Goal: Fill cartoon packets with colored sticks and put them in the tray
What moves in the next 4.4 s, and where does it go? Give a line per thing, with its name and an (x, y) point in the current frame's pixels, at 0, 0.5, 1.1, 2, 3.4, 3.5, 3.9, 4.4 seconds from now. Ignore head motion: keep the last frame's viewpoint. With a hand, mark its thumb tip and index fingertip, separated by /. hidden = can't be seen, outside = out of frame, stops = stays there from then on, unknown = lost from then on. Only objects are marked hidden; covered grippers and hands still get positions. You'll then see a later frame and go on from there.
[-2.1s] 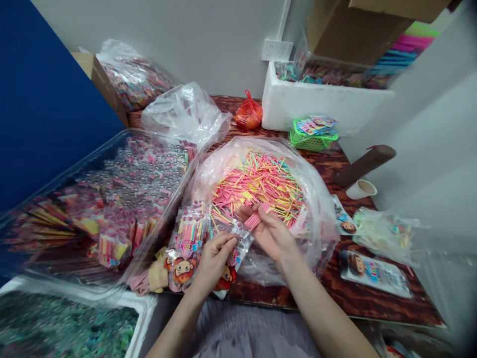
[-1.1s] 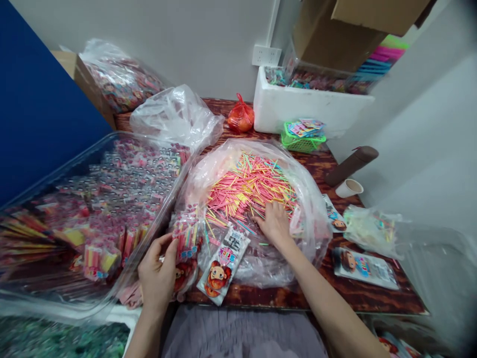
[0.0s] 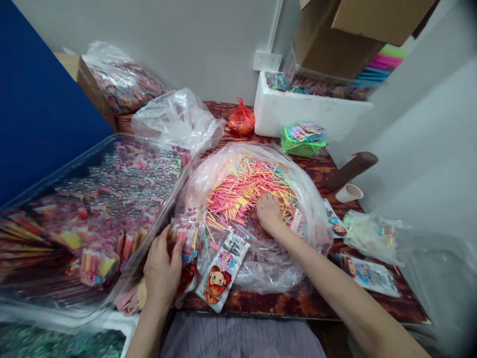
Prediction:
cartoon packet: (223, 270) (223, 270) (223, 270) (234, 262) (229, 266) (228, 267) (234, 262) (232, 268)
bunch of pink and yellow sticks: hidden (277, 210) (269, 228) (263, 239) (262, 238) (264, 236) (257, 215) (248, 229)
left hand: (179, 240)/(171, 226) (189, 246)/(183, 229) (258, 244)/(260, 221) (226, 247)/(225, 246) (220, 245)/(218, 249) (218, 245)/(219, 252) (231, 251)/(237, 253) (234, 250)/(239, 246)
right hand: (262, 205)/(261, 204) (270, 208)/(270, 213) (266, 230)/(262, 221) (262, 239)/(257, 241) (259, 239)/(256, 240) (261, 236)/(259, 236) (260, 205)/(254, 208) (243, 231)/(237, 234)

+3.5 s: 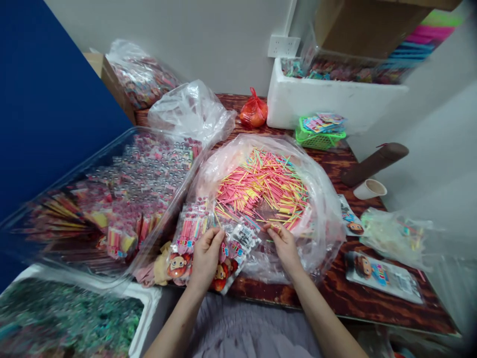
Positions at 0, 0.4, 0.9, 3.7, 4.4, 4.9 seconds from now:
cartoon packet: (234, 253) (240, 249) (238, 254) (191, 243) stops
bunch of pink and yellow sticks: (271, 228) (264, 205) (255, 219) hidden (192, 225) (192, 225)
bunch of mostly pink sticks: hidden hidden hidden (278, 197) (277, 223) (271, 226)
left hand: (225, 232)/(226, 239) (238, 239)/(243, 242) (240, 238)/(246, 235) (194, 220)/(206, 214) (278, 238)/(281, 212) (236, 239)/(234, 232)
right hand: (269, 228)/(266, 227) (268, 195)/(261, 198) (249, 220)/(243, 223) (274, 200)/(275, 201) (267, 224)/(263, 222) (270, 226)/(265, 225)

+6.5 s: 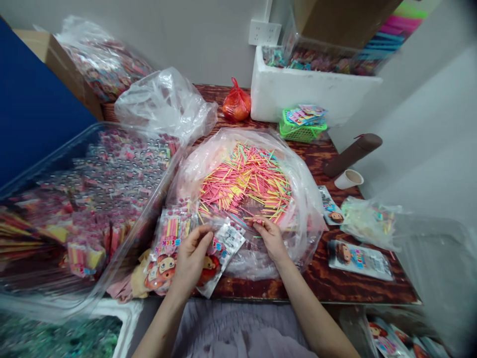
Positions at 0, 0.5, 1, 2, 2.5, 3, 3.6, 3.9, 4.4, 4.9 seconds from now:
bunch of mostly pink sticks: (256, 222) (259, 223) (258, 222) (248, 215) (250, 221) (253, 223) (257, 215) (237, 211) (258, 198) (256, 200)
left hand: (212, 233)/(212, 232) (214, 234)/(215, 243) (205, 234)/(205, 234) (214, 240)/(216, 243) (209, 238)/(207, 239) (213, 237)/(215, 238) (219, 240)/(224, 239) stops
right hand: (254, 224)/(250, 222) (254, 223)/(250, 221) (253, 224)/(250, 221) (245, 217)/(242, 214) (247, 222)/(242, 221) (249, 224)/(245, 221) (257, 210)/(256, 208) (240, 200)/(241, 200) (254, 199)/(253, 201) (254, 192)/(252, 194)

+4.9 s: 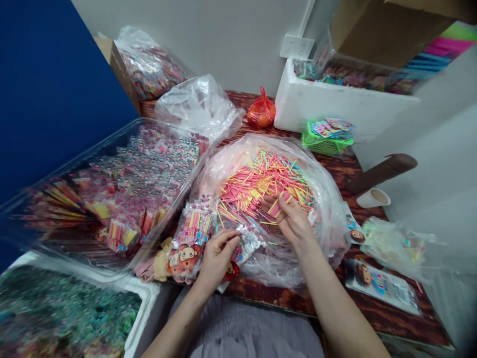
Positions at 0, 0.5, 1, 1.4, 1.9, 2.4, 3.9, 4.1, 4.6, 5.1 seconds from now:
cartoon packet: (241, 252) (238, 256) (231, 257) (230, 259) (225, 269) (200, 230) (189, 242) stops
bunch of mostly pink sticks: (279, 205) (258, 221) (236, 241) (235, 245) (216, 231) (202, 219) (191, 225) stops
bunch of mostly yellow sticks: hidden hidden hidden hidden hidden hidden (280, 219) (274, 230) stops
left hand: (238, 239)/(242, 238) (238, 241)/(242, 240) (232, 240)/(233, 235) (228, 240)/(231, 234) (229, 245)/(227, 230) (198, 217)/(189, 198) (237, 238)/(240, 228) (245, 241)/(249, 231) (258, 242)/(259, 224) (236, 239)/(235, 245)
right hand: (278, 197)/(274, 198) (259, 210)/(254, 213) (244, 236)/(238, 228) (240, 238)/(233, 234) (231, 239)/(219, 242) (273, 220)/(265, 219) (275, 224)/(269, 224) (272, 231)/(268, 233) (272, 233)/(267, 234) (272, 235)/(266, 236)

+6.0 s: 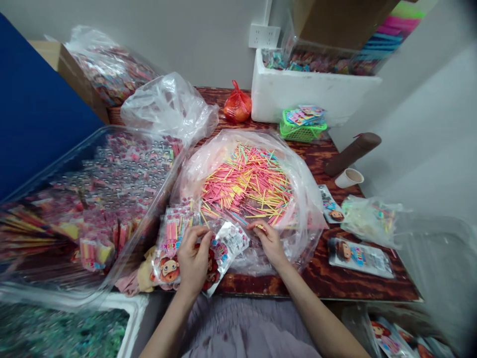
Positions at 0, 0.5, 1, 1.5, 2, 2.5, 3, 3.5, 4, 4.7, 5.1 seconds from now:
cartoon packet: (221, 254) (213, 258) (212, 258) (211, 261) (206, 265) (205, 276) (171, 246) stops
bunch of mostly yellow sticks: (258, 227) (256, 205) (244, 216) (237, 210) (225, 228) (215, 251) (174, 230) stops
left hand: (208, 233)/(211, 235) (223, 240)/(230, 237) (222, 240)/(229, 238) (218, 242)/(226, 237) (216, 243)/(222, 239) (223, 250)/(223, 238) (169, 229)/(160, 218) (169, 230)/(159, 218) (170, 233)/(162, 221) (170, 232)/(165, 222) (170, 231)/(162, 220)
right hand: (255, 227)/(249, 230) (258, 200)/(252, 201) (239, 212)/(238, 212) (229, 205)/(234, 207) (229, 223)/(230, 203) (220, 243)/(213, 252) (276, 214)/(272, 216) (273, 217)/(273, 217) (275, 219)/(275, 215) (275, 214)/(271, 211) (270, 212)/(269, 211)

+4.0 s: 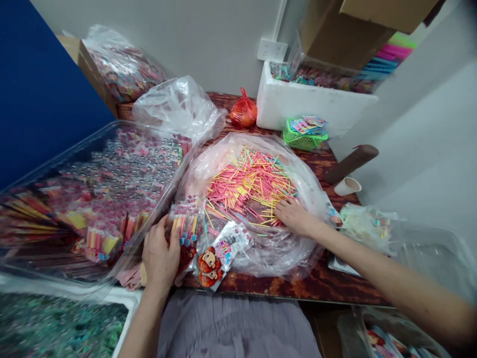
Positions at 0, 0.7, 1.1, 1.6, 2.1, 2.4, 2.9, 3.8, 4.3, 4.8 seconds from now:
cartoon packet: (219, 254) (219, 254) (219, 254) (219, 254) (219, 254) (219, 254) (219, 254) (219, 254) (219, 254) (228, 247)
bunch of colored sticks: hidden hidden hidden (272, 198) (268, 207) (264, 220) (268, 226) (263, 230) stops
left hand: (177, 227)/(169, 216) (177, 227)/(172, 217) (177, 225)/(168, 215) (202, 230)/(195, 211) (234, 229)/(232, 209) (266, 232)/(263, 205) (266, 229)/(278, 209) (273, 247)/(277, 220) (230, 239)/(225, 228) (223, 234)/(224, 239)
right hand: (278, 221)/(277, 218) (278, 216)/(274, 214) (273, 214)/(272, 213) (269, 202)/(272, 207) (266, 209)/(263, 210) (261, 224)/(256, 223) (262, 225)/(255, 217) (261, 233)/(254, 225) (257, 233)/(252, 235) (258, 232)/(253, 233)

